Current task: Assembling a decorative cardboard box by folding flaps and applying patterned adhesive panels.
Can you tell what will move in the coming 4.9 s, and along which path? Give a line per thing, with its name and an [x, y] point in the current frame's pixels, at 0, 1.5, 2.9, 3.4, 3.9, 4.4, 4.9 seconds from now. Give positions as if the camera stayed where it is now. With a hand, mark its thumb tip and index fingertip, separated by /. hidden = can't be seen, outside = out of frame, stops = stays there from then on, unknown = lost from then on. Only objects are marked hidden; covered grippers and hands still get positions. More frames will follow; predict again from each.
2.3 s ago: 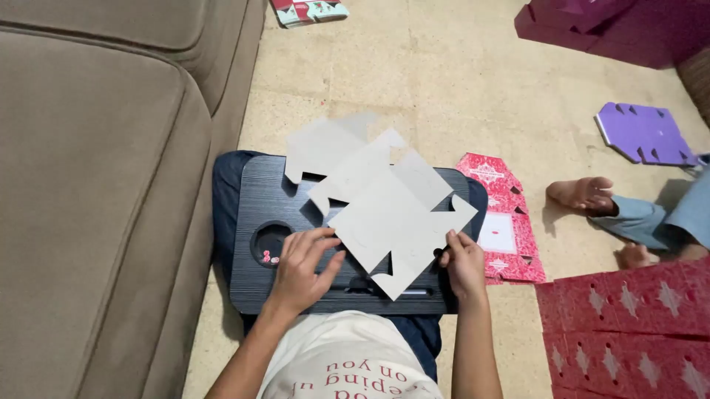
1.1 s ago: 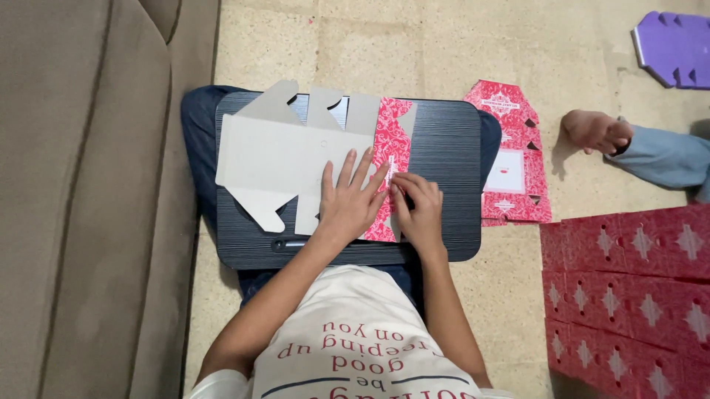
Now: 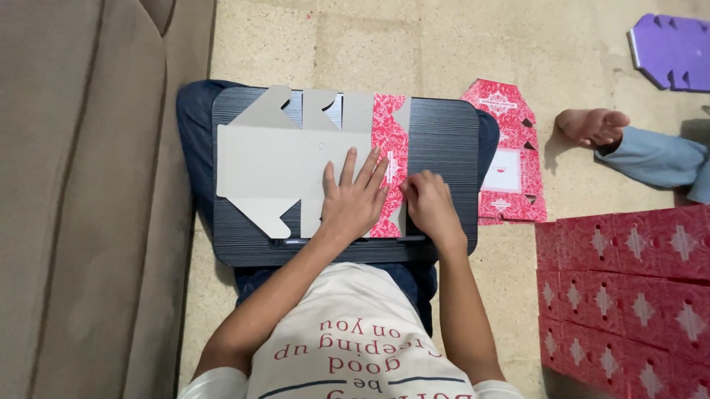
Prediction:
red patterned cardboard box blank: [314, 163] [315, 166] [355, 167] [364, 175] [399, 158] [371, 159] [375, 159]
left hand: [385, 188]/[388, 159] [388, 190]/[389, 161] [331, 180]/[346, 169] [334, 174]/[335, 154] [381, 212]/[378, 216] [343, 191]/[350, 207] [353, 190]/[358, 207]
right hand: [402, 185]/[404, 188] [415, 171]/[418, 158] [390, 185]/[406, 167] [370, 203]/[374, 193] [395, 184]/[402, 181] [363, 192]/[369, 186] [368, 192]/[358, 203]

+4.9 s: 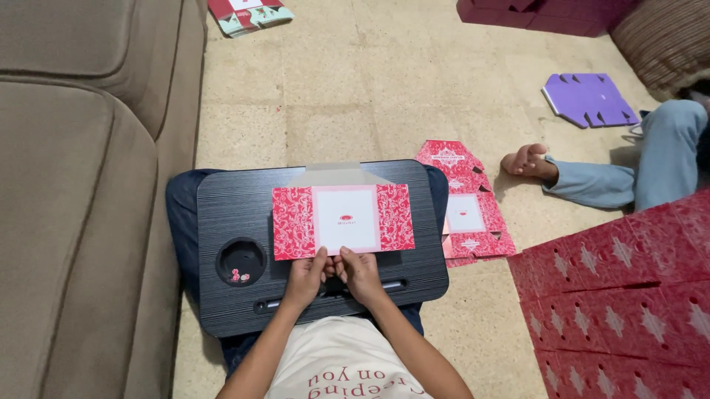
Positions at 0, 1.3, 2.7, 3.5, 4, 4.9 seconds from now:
red patterned cardboard box blank: [343, 216] [333, 217] [320, 218] [321, 222] [307, 220] [349, 203]
left hand: [326, 247]/[333, 262] [317, 247]/[325, 257] [278, 246]/[308, 226] [246, 292]/[261, 273] [259, 300]/[261, 282] [349, 269]/[341, 256]
right hand: [341, 246]/[333, 258] [347, 248]/[338, 269] [374, 230]/[345, 218] [399, 232]/[374, 213] [368, 238]/[363, 218] [349, 241]/[353, 235]

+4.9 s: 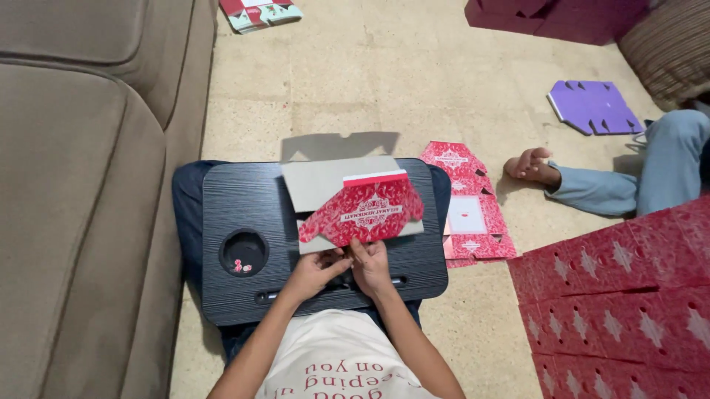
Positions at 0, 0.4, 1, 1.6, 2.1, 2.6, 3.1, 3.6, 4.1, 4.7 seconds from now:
red patterned cardboard box blank: [353, 199] [342, 200] [333, 201] [324, 202] [318, 200] [319, 201] [317, 200] [323, 208] [378, 229] [347, 221]
left hand: [350, 264]/[343, 252] [323, 243]/[331, 261] [321, 247]/[322, 265] [325, 246]/[328, 266] [309, 240]/[325, 262] [293, 237]/[316, 251] [286, 235]/[316, 248] [349, 260]/[337, 244] [265, 226]/[312, 214] [291, 232]/[291, 213]
right hand: [351, 237]/[355, 231] [333, 242]/[336, 241] [342, 237]/[340, 260] [345, 238]/[339, 259] [347, 234]/[340, 259] [359, 231]/[344, 258] [348, 237]/[336, 258] [364, 231]/[357, 246] [447, 225]/[426, 205] [387, 237]/[371, 223]

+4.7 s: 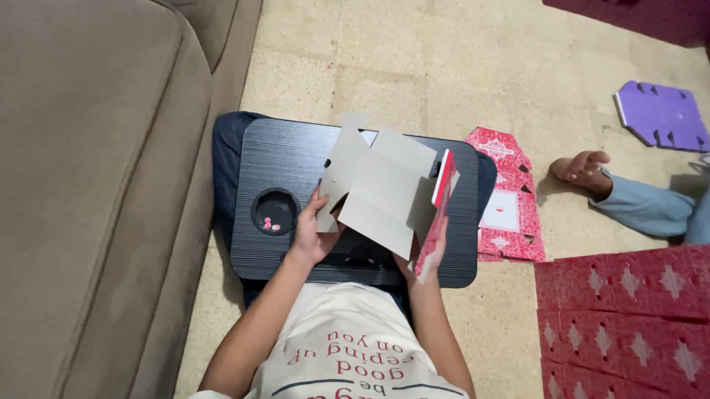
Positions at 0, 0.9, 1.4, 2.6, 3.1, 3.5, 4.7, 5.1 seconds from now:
red patterned cardboard box blank: [386, 196] [389, 184] [421, 197] [427, 217] [426, 207] [425, 199] [413, 197] [419, 195]
left hand: [328, 199]/[329, 179] [313, 194]/[334, 179] [325, 192]/[334, 173] [352, 222]/[351, 216] [349, 218]/[358, 209] [367, 217]/[367, 240] [334, 197]/[342, 226] [348, 202]/[352, 226]
right hand: [426, 220]/[411, 203] [399, 242]/[429, 201] [518, 250]/[504, 227] [386, 207]/[375, 236] [373, 218]/[364, 239] [379, 209]/[368, 234] [359, 215]/[359, 237] [368, 223]/[361, 235]

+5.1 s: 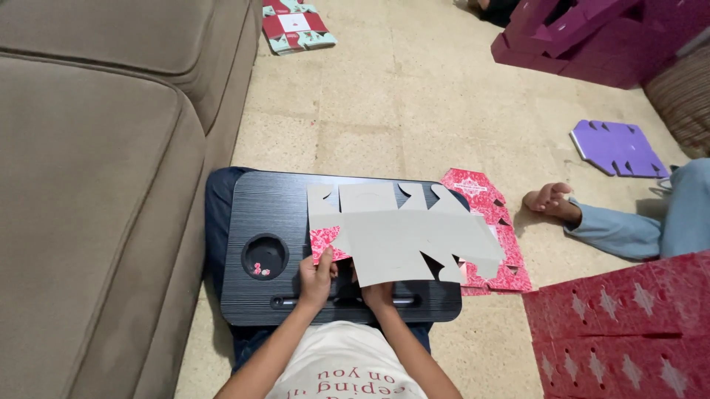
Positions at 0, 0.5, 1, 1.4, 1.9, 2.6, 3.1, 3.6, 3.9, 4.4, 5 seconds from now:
red patterned cardboard box blank: [397, 235] [368, 222] [371, 221] [369, 218] [365, 226] [363, 234] [366, 231] [368, 232] [363, 230] [357, 231] [358, 228]
left hand: [331, 246]/[336, 269] [294, 238]/[291, 228] [332, 243]/[326, 238] [326, 240]/[336, 242] [319, 243]/[321, 234] [313, 248]/[316, 238] [316, 240]/[320, 238] [328, 243]/[331, 240] [348, 253]/[350, 262] [352, 252]/[351, 271] [348, 248]/[349, 277]
right hand: [351, 264]/[346, 278] [356, 275]/[351, 279] [351, 272]/[348, 281] [349, 258]/[345, 251] [336, 272]/[336, 270] [375, 255]/[364, 276] [371, 253]/[362, 269] [372, 252]/[362, 268] [370, 251]/[357, 266] [361, 251]/[356, 280] [361, 255]/[356, 261]

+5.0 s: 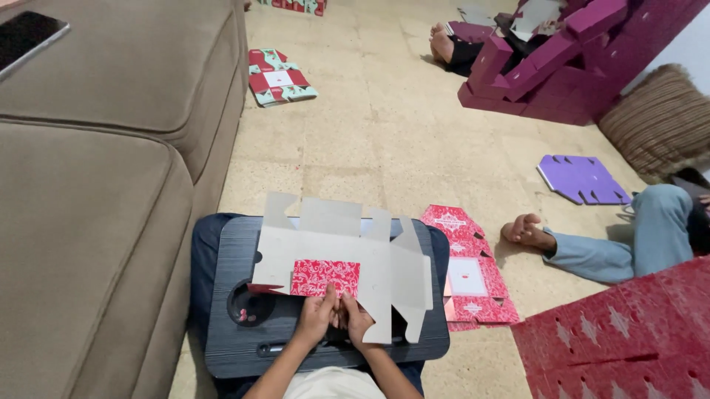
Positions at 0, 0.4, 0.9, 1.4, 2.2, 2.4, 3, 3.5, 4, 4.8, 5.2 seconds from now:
red patterned cardboard box blank: [342, 266] [344, 270] [352, 267] [345, 268] [351, 267] [350, 268] [350, 270] [351, 268] [353, 271] [340, 265] [330, 256]
left hand: [333, 287]/[335, 316] [318, 286]/[334, 315] [315, 279]/[327, 309] [292, 284]/[318, 298] [327, 282]/[331, 310] [312, 282]/[331, 302] [300, 281]/[329, 300] [303, 277]/[326, 295] [300, 282]/[321, 294] [318, 279]/[319, 288] [309, 280]/[314, 284]
right hand: [346, 293]/[342, 300] [342, 295]/[329, 316] [353, 291]/[346, 317] [344, 294]/[334, 315] [346, 293]/[341, 318] [342, 291]/[337, 305] [347, 292]/[339, 307] [357, 287]/[344, 307] [350, 290]/[341, 306] [341, 289]/[333, 300] [355, 292]/[338, 294]

